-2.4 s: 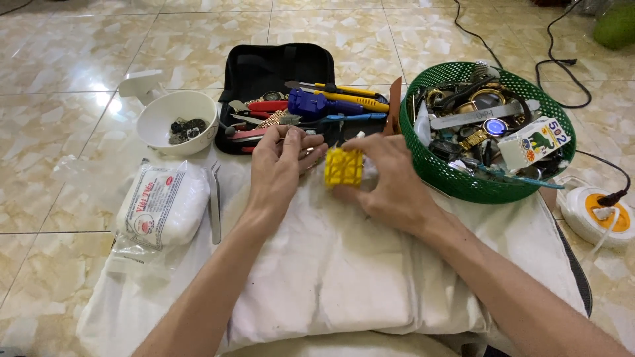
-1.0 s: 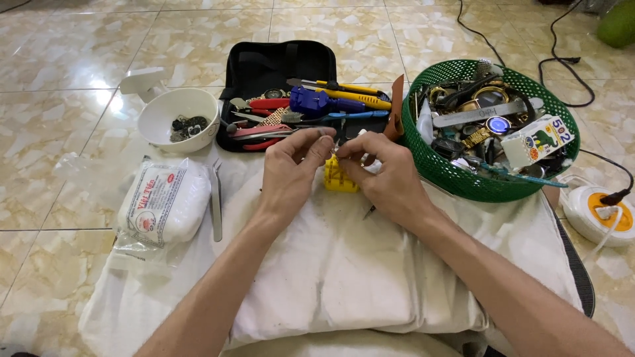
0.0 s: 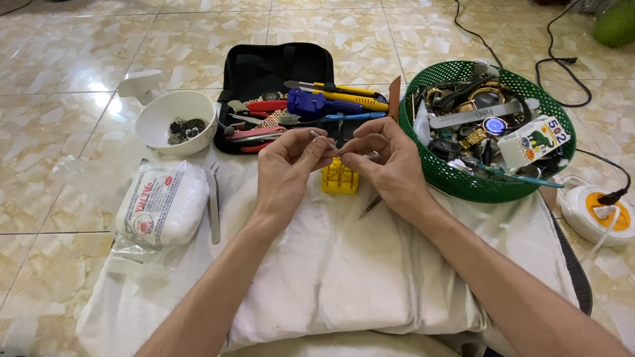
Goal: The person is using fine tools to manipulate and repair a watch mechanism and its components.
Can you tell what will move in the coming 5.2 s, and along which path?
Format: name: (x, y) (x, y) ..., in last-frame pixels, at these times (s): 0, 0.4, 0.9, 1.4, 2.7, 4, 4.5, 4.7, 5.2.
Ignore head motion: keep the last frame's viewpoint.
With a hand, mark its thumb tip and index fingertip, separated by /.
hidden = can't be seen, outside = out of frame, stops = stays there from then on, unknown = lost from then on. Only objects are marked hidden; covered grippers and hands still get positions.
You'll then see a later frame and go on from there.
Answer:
right hand: (346, 161)/(355, 134) (344, 161)/(356, 134) (343, 161)/(355, 139) (344, 162)/(349, 138) (347, 155)/(339, 140) (344, 158)/(340, 150) stops

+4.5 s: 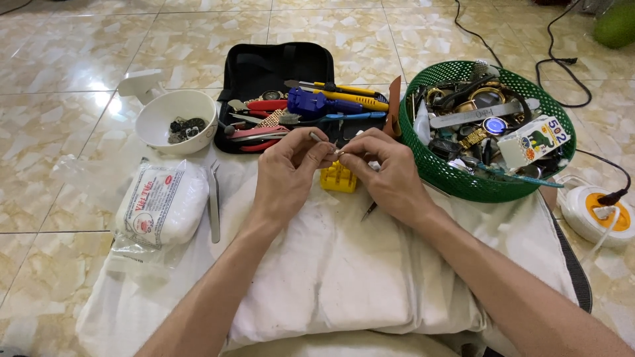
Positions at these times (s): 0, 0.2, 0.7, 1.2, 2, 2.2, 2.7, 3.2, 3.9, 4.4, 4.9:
yellow watch band holder block: (337, 178) (337, 178) (337, 178) (337, 178) (337, 178) (337, 178) (337, 178) (337, 178) (334, 175) (335, 133) (315, 107)
metal link watch bracelet: (327, 146) (328, 147) (329, 146) (328, 145) (330, 147) (323, 145) (311, 162) (301, 161) (313, 162) stops
left hand: (325, 144)/(331, 140) (326, 144)/(333, 140) (328, 144)/(334, 140) (317, 137)/(319, 133) (321, 140)/(321, 135) (321, 140)/(320, 135) (345, 159)/(337, 155) (334, 148)/(320, 151) (315, 151)/(308, 151) (325, 165)/(319, 165) (335, 173)/(327, 173)
right hand: (342, 156)/(338, 153) (343, 156)/(339, 155) (345, 155)/(342, 153) (345, 162)/(342, 133) (351, 161)/(357, 146) (353, 165)/(354, 148) (349, 161)/(354, 142) (351, 164)/(349, 148) (344, 191)/(342, 195) (340, 146)/(333, 147) (328, 123)/(321, 129)

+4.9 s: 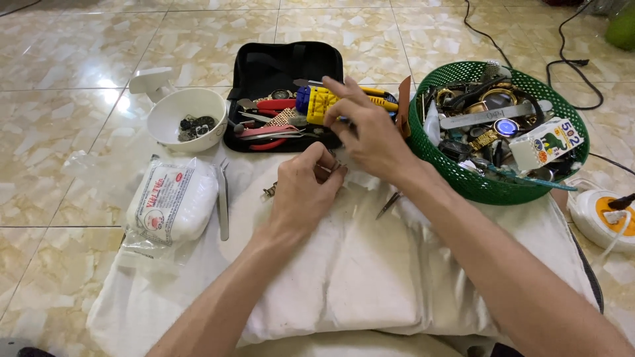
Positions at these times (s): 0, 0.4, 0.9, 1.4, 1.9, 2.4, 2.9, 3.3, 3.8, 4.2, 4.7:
small metal watch link: hidden hidden hidden (338, 178) (338, 178) (338, 176) (355, 167) (355, 165) (346, 164) stops
left hand: (341, 172)/(333, 172) (336, 169)/(333, 169) (342, 174)/(347, 172) (318, 158)/(322, 150) (324, 162)/(317, 153) (328, 163)/(327, 157) (330, 168)/(330, 163) (339, 169)/(341, 166) stops
right hand: (334, 122)/(328, 128) (370, 161)/(365, 161) (385, 163)/(373, 159) (379, 174)/(368, 172) (380, 175)/(363, 179) (339, 182)/(342, 174) (359, 171)/(357, 165) (364, 168)/(361, 162) (355, 164)/(349, 161) stops

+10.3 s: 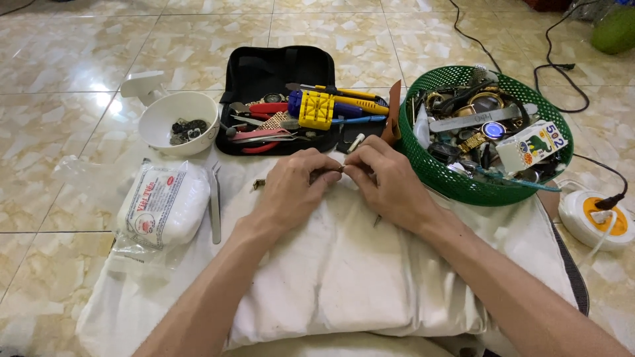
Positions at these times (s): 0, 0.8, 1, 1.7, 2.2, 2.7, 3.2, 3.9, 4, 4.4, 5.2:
right hand: (347, 168)/(348, 168) (348, 165)/(350, 167) (349, 166)/(351, 171) (349, 165)/(347, 166) (359, 164)/(346, 159) (347, 169)/(341, 151) (348, 167)/(341, 150) (348, 171)/(339, 155) (347, 171)/(338, 157) (352, 174)/(341, 155) (353, 172)/(340, 164)

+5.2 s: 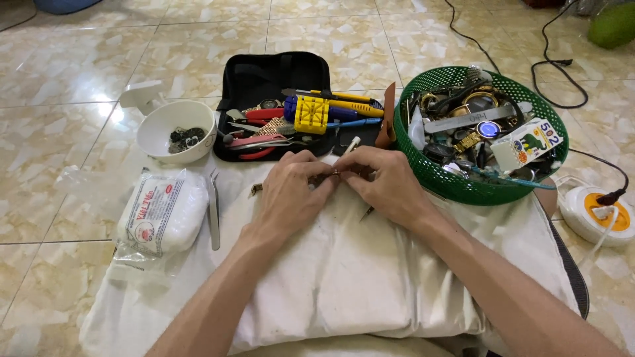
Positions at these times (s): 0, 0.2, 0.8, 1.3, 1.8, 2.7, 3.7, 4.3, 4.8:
left hand: (334, 177)/(336, 176) (333, 179)/(335, 177) (335, 179)/(335, 178) (332, 181)/(334, 178) (317, 177)/(320, 176) (327, 175)/(329, 173) stops
right hand: (348, 176)/(335, 168) (348, 178)/(338, 171) (350, 172)/(344, 166) (354, 170)/(344, 164) (341, 175)/(339, 171) (349, 165)/(336, 159) (335, 170)/(326, 151) (342, 176)/(333, 170) (342, 174)/(333, 170)

